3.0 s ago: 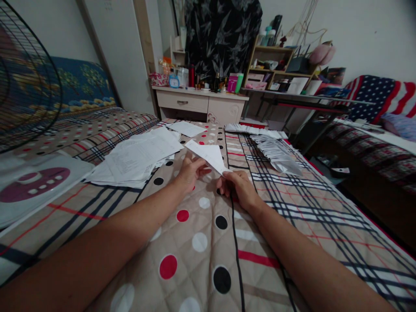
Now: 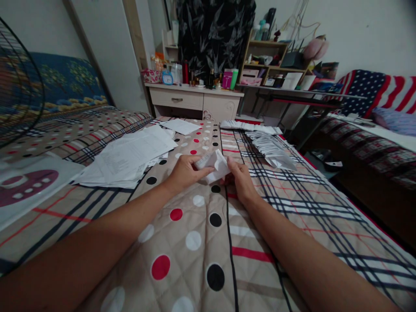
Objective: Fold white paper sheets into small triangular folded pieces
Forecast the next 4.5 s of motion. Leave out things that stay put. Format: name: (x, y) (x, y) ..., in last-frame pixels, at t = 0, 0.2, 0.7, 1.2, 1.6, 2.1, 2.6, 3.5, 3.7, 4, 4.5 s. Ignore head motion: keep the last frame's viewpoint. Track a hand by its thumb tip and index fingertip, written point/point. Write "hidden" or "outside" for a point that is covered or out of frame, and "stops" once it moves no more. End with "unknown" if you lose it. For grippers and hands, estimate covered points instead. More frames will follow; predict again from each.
folded white paper: (214, 165) (213, 166) (211, 173) (213, 177) (215, 181) (209, 184) (212, 185) (210, 175) (210, 173) (217, 164) (215, 163)
left hand: (214, 170)/(207, 173) (214, 169)/(204, 170) (207, 164)/(208, 156) (209, 164)/(210, 167) (212, 169)/(215, 170) (215, 165)/(213, 166) (218, 165)/(218, 174) (213, 162)/(210, 157) (212, 160)/(208, 157) (219, 171)/(214, 170) (217, 170)/(209, 179)
right hand: (224, 159)/(219, 174) (215, 167)/(216, 176) (215, 167)/(218, 179) (216, 165)/(221, 178) (216, 167)/(224, 180) (211, 171)/(215, 181) (214, 167)/(222, 182) (214, 169)/(214, 172) (213, 169)/(214, 174) (221, 163)/(221, 168) (218, 164)/(219, 169)

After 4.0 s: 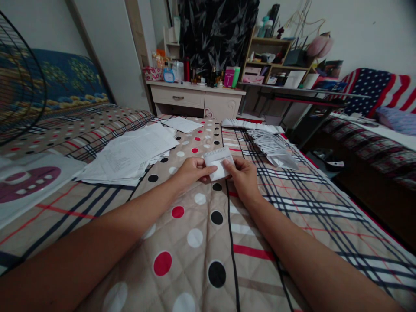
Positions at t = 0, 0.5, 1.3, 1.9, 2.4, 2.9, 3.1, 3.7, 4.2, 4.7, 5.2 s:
folded white paper: (218, 162) (217, 161) (224, 155) (217, 163) (216, 177) (216, 174) (214, 176) (213, 181) (216, 181) (217, 183) (216, 180)
left hand: (220, 169)/(216, 169) (219, 169)/(211, 177) (217, 163)/(208, 147) (219, 166)/(216, 168) (221, 167)/(217, 167) (217, 165)/(214, 166) (217, 165)/(214, 166) (215, 169)/(211, 171) (217, 167)/(218, 171) (218, 168)/(216, 168) (219, 168)/(214, 173)
right hand: (223, 161)/(223, 167) (220, 162)/(221, 167) (230, 163)/(228, 162) (222, 166)/(224, 153) (219, 163)/(219, 164) (223, 165)/(220, 163) (221, 168)/(220, 161) (219, 168)/(218, 167) (217, 165)/(220, 162) (219, 164)/(220, 168) (220, 163)/(222, 168)

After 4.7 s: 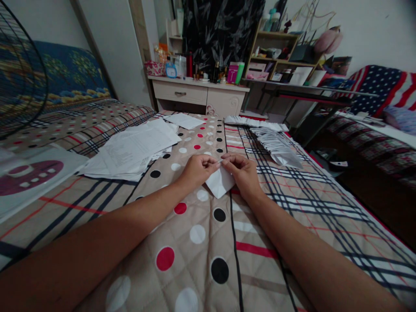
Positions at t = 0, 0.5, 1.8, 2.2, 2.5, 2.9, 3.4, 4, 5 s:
folded white paper: (220, 180) (219, 177) (212, 173) (212, 175) (212, 176) (211, 176) (211, 176) stops
left hand: (222, 165)/(219, 165) (222, 165)/(217, 170) (210, 189)/(214, 166) (211, 196)/(215, 170) (213, 168)/(210, 165) (206, 178)/(209, 172) (202, 173)/(203, 171) (202, 175)/(207, 176) (206, 178)/(207, 175)
right hand: (223, 161)/(223, 165) (223, 160)/(225, 165) (214, 181)/(220, 177) (214, 182)/(220, 178) (214, 180)/(219, 178) (216, 179)/(215, 176) stops

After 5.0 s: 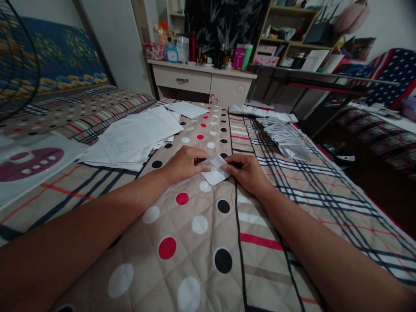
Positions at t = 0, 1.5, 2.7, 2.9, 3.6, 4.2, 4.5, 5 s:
folded white paper: (215, 170) (214, 172) (213, 170) (213, 170) (212, 169) (217, 166) (220, 153) (219, 148)
left hand: (210, 169)/(211, 165) (207, 174)/(213, 176) (204, 169)/(207, 175) (203, 169)/(206, 176) (203, 174)/(205, 178) (213, 180)/(212, 156) (218, 163)/(210, 157) (220, 159)/(210, 158)
right hand: (222, 168)/(219, 167) (228, 176)/(219, 184) (224, 174)/(215, 179) (226, 176)/(215, 180) (227, 182)/(216, 184) (218, 181)/(217, 152) (217, 168)/(222, 155) (219, 161)/(222, 158)

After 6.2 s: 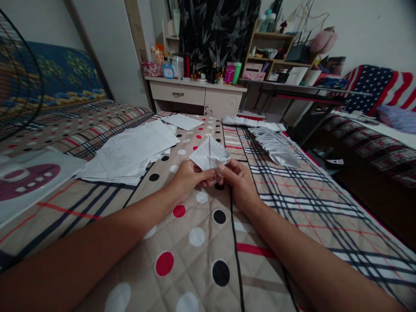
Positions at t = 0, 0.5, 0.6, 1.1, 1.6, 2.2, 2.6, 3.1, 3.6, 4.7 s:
folded white paper: (210, 155) (208, 160) (209, 160) (207, 161) (209, 158) (214, 161) (212, 161) (212, 158) (223, 164) (223, 166)
left hand: (221, 171)/(214, 174) (215, 175)/(212, 170) (215, 175)/(213, 169) (212, 176)/(211, 171) (218, 174)/(211, 174) (222, 179)/(216, 175) (219, 179)/(214, 175) (216, 175)/(211, 173) (211, 168)/(207, 166) (222, 184)/(222, 160)
right hand: (218, 167)/(218, 166) (222, 166)/(221, 162) (223, 166)/(222, 161) (223, 168)/(222, 166) (221, 168)/(227, 155) (215, 169)/(220, 172) (218, 167)/(221, 174) (225, 160)/(222, 168) (216, 168)/(216, 171) (222, 163)/(225, 175)

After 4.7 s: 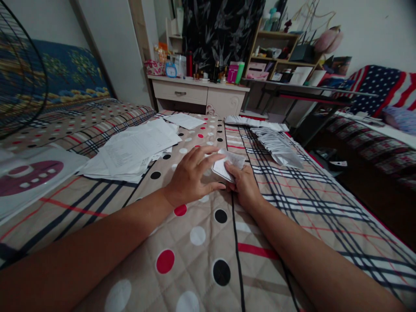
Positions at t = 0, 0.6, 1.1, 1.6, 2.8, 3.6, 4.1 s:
folded white paper: (226, 166) (216, 157) (221, 159) (213, 175) (211, 176) (210, 181) (211, 183)
left hand: (224, 183)/(224, 160) (213, 165)/(211, 162) (222, 172)/(213, 183) (208, 162)/(204, 154) (199, 179)/(203, 172) (201, 175)/(206, 179) (202, 179)/(204, 187)
right hand: (224, 163)/(227, 175) (229, 157)/(230, 155) (224, 163)/(231, 155) (217, 172)/(218, 163) (219, 177)/(217, 175) (226, 178)/(218, 181) (228, 180)/(217, 184)

